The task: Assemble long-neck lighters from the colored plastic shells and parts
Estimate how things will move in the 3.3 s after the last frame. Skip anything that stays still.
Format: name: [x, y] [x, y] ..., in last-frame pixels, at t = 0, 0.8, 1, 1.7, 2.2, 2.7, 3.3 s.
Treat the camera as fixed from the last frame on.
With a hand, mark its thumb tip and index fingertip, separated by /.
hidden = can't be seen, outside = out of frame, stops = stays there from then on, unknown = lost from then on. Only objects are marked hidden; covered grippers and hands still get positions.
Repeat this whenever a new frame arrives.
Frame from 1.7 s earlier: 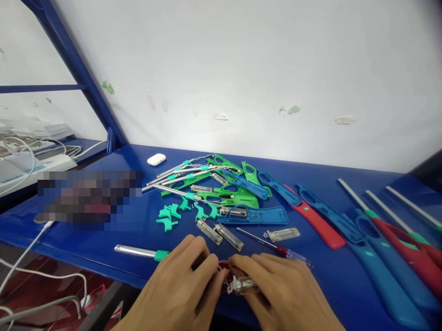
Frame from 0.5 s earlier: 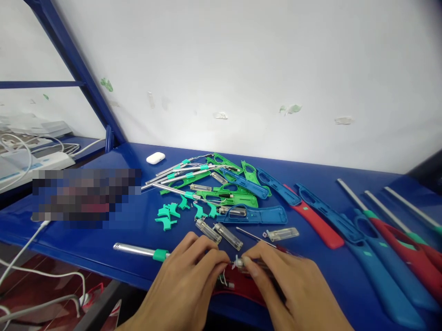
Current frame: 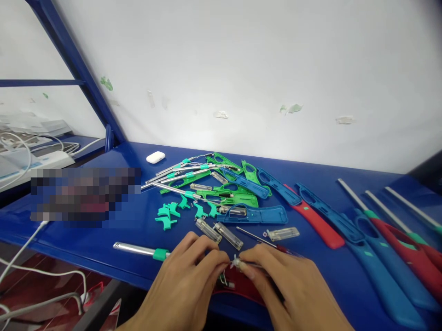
clear lighter fuel tank: [251, 268] [252, 275] [252, 273] [248, 263] [249, 266] [244, 273] [244, 274]
left hand: [213, 257]/[230, 269] [214, 257]/[231, 268] [213, 256]/[230, 269] [214, 256]/[230, 267] [214, 256]/[229, 261] [214, 258]/[229, 263] [215, 277]/[230, 274]
right hand: [249, 262]/[240, 273] [240, 268]/[235, 269] [242, 267]/[237, 268] [248, 263]/[236, 255] [253, 271]/[240, 264] [244, 278]/[235, 274] [246, 276]/[236, 274]

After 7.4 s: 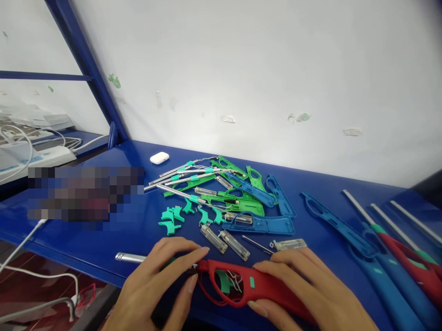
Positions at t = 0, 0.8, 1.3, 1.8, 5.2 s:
screwdriver with red and purple handle: [269, 251] [269, 251] [269, 251] [269, 251] [295, 261]
left hand: [190, 271]/[210, 252] [185, 271]/[207, 262] [185, 270]/[203, 263] [180, 270]/[206, 265] unknown

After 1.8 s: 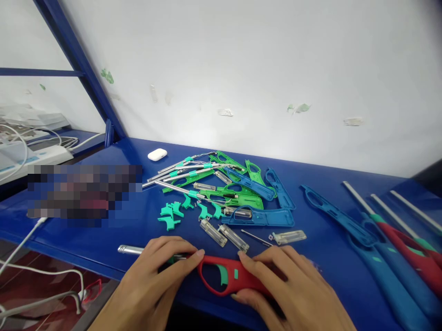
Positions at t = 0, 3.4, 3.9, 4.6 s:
screwdriver with red and purple handle: [267, 243] [293, 252] [307, 243] [279, 242]
right hand: [244, 285]/[238, 260] [299, 253]/[291, 248] [314, 249]/[300, 241] [272, 237]/[269, 245]

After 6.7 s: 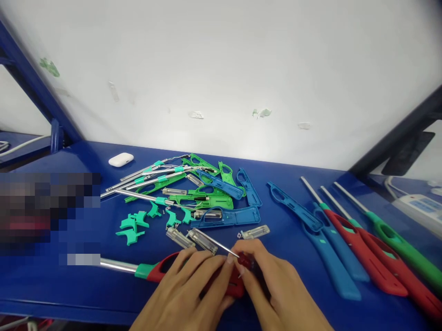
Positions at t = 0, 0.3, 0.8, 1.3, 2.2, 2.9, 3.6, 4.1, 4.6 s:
screwdriver with red and purple handle: [243, 260] [241, 260] [239, 262] [254, 253] [330, 290] [291, 276] [251, 266] [257, 269] [262, 270]
left hand: [224, 290]/[235, 277] [224, 287]/[239, 270] [229, 286]/[238, 276] [230, 287]/[239, 267] [231, 295]/[241, 270] [227, 288]/[239, 267] [226, 292]/[241, 273] [225, 290]/[238, 266] [227, 292]/[239, 269]
right hand: [241, 264]/[227, 263] [242, 263]/[225, 257] [242, 262]/[221, 257] [246, 255]/[235, 253] [357, 291]/[319, 275] [316, 278]/[287, 274] [254, 276]/[249, 250] unknown

